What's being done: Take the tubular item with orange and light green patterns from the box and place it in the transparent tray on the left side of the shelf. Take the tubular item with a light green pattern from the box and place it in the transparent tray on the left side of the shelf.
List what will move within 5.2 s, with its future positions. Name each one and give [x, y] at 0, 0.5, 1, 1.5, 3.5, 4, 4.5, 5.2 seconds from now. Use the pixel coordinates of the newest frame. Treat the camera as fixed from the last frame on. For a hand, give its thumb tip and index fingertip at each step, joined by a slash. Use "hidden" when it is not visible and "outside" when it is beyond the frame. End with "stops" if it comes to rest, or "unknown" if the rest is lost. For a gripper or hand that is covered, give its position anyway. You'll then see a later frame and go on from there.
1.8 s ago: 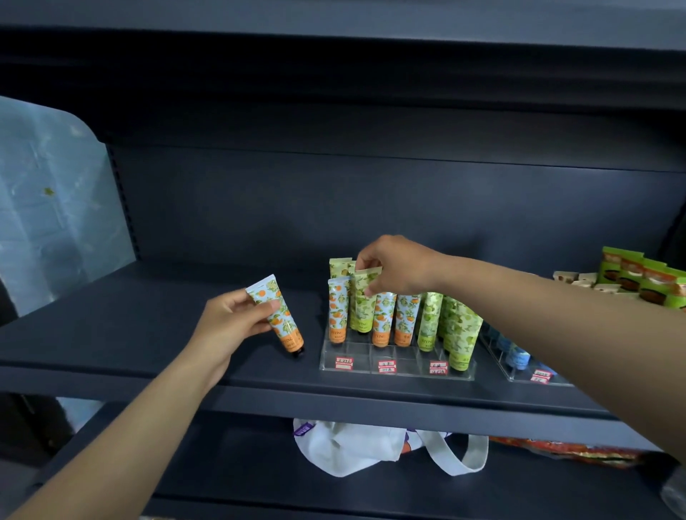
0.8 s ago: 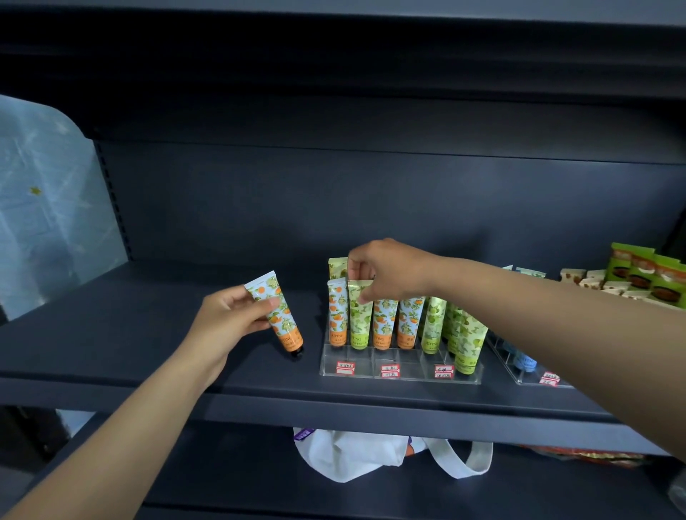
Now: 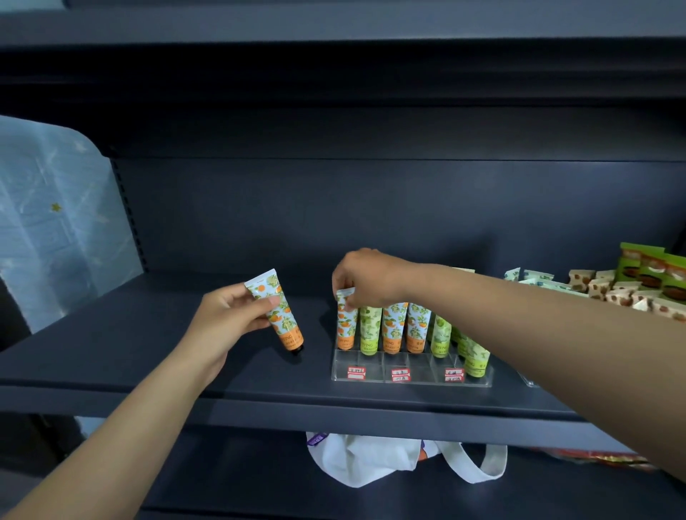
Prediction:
light blue tube with orange pattern: [277, 311] [322, 295] [398, 318] [400, 334] hidden hidden hidden [398, 336]
light blue tube with orange pattern: [346, 319] [388, 280] [446, 324] [427, 336] hidden hidden hidden [428, 337]
left hand: [277, 299]/[280, 295] [321, 284]/[324, 277] [412, 310]/[396, 312] [409, 326]/[395, 335] outside outside outside outside
right hand: [341, 304]/[335, 291] [387, 263]/[384, 253] [443, 302]/[430, 281] [425, 312]/[415, 296] outside outside outside outside

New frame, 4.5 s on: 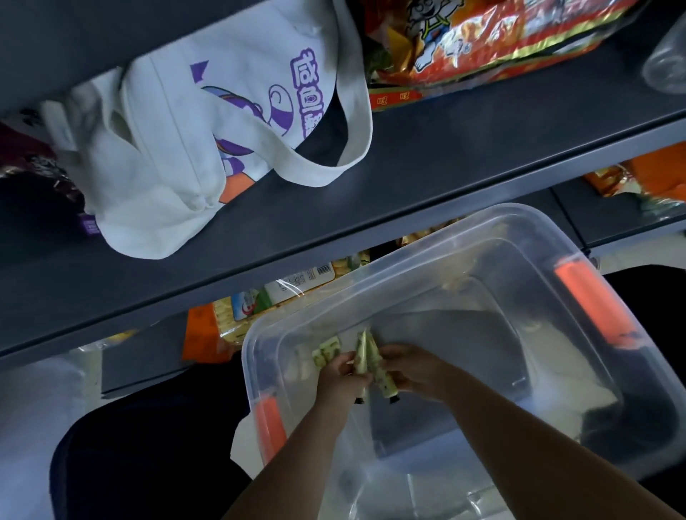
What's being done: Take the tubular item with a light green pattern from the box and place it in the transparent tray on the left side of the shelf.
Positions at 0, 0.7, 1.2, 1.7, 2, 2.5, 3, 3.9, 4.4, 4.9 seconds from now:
light green tube with yellow pattern: [361, 366] [357, 376] outside hidden hidden hidden outside hidden hidden hidden
light green tube with yellow pattern: [381, 368] [441, 359] [180, 431] hidden hidden hidden hidden hidden hidden hidden
left hand: [369, 380]/[366, 359] [371, 358]/[373, 368] outside unknown
right hand: [375, 366]/[367, 363] [425, 355]/[433, 337] unknown

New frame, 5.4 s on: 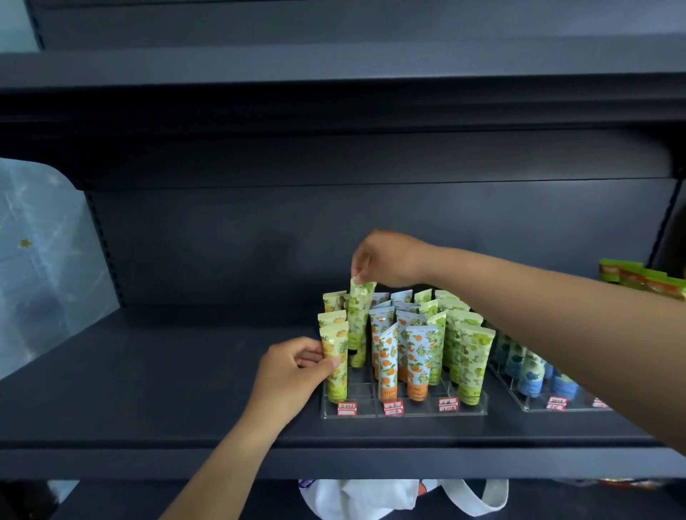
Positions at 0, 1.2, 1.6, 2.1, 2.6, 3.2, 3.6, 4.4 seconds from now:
light green leaf-patterned tube: [359, 314] [461, 358] [457, 364] [451, 373] stops
left hand: [340, 358]/[337, 355] [347, 383]/[332, 363] [347, 394]/[333, 375] [401, 498]/[395, 470] outside outside outside outside
right hand: [351, 276]/[350, 278] [452, 309]/[451, 313] [444, 323]/[444, 326] [468, 326]/[457, 309] outside outside outside outside

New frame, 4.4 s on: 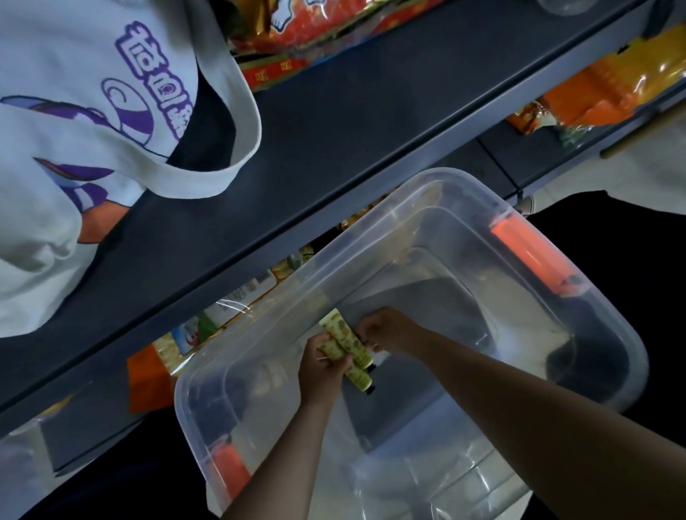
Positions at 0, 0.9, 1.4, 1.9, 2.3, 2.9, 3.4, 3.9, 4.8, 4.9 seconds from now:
light green tube with yellow pattern: [348, 367] [350, 344] outside hidden hidden hidden hidden hidden hidden hidden
light green tube with yellow pattern: [348, 339] [382, 318] [370, 317] hidden hidden hidden hidden hidden hidden hidden
left hand: [348, 358]/[334, 341] [349, 338]/[333, 314] [213, 478]/[162, 446] unknown
right hand: [373, 334]/[365, 341] [380, 328]/[379, 323] [330, 366]/[364, 359] unknown

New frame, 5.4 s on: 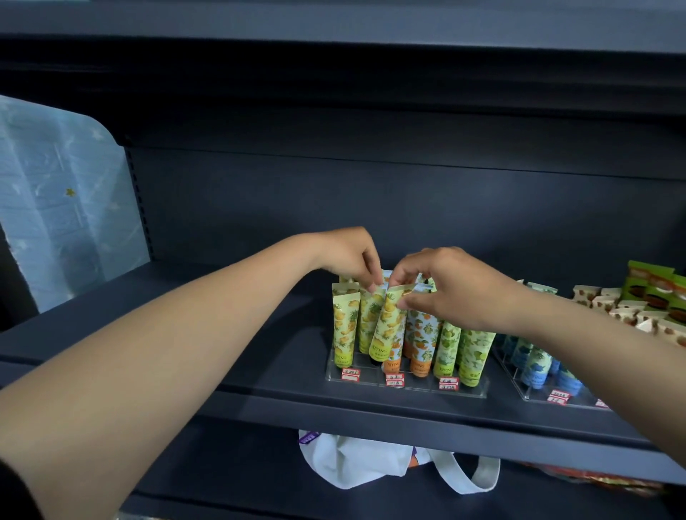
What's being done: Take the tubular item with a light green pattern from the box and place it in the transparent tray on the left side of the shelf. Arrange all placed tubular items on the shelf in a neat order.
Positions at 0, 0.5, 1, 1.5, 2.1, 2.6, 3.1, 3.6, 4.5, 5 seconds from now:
light green tube with yellow pattern: [370, 317] [368, 281] [368, 281] [368, 281] hidden hidden hidden hidden hidden hidden
light green tube with yellow pattern: [389, 323] [369, 326] [365, 337] [367, 341] [367, 341] hidden hidden hidden hidden hidden
tall bright green tube: hidden hidden hidden hidden [643, 281] [643, 281] [649, 278] [664, 277] outside outside
left hand: [377, 291]/[384, 286] [349, 265]/[357, 254] [340, 276]/[348, 264] [357, 271]/[366, 258] [545, 258]/[545, 242] [633, 259]/[621, 248] [632, 266]/[635, 258] [649, 270]/[654, 270] [683, 281]/outside [685, 282]/outside
right hand: [389, 302]/[383, 292] [366, 305]/[361, 290] [361, 313]/[354, 298] [379, 302]/[364, 282] [672, 296]/[649, 273] outside [671, 268]/[666, 264] [684, 275]/[680, 277] outside outside

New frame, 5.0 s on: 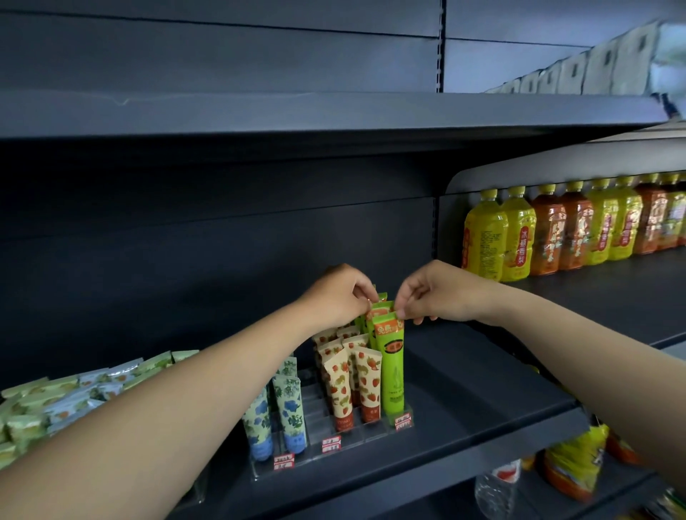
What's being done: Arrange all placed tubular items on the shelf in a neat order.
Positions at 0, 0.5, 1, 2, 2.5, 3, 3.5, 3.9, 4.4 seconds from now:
tall bright green tube: [376, 300] [358, 299] hidden hidden hidden hidden hidden hidden hidden
left hand: [371, 302]/[381, 302] [312, 302]/[315, 295] [319, 325]/[320, 322] [322, 330]/[327, 333] [324, 328]/[326, 329] [327, 342]/[329, 348] [330, 330]/[327, 341] [340, 361]/[339, 362] [327, 350]/[334, 353]
right hand: [395, 315]/[393, 318] [370, 289]/[370, 285] [333, 309]/[331, 309] [341, 325]/[343, 324] [336, 325]/[343, 324] [349, 333]/[355, 329] [338, 333]/[340, 329] [350, 340]/[359, 339] [350, 342]/[363, 343]

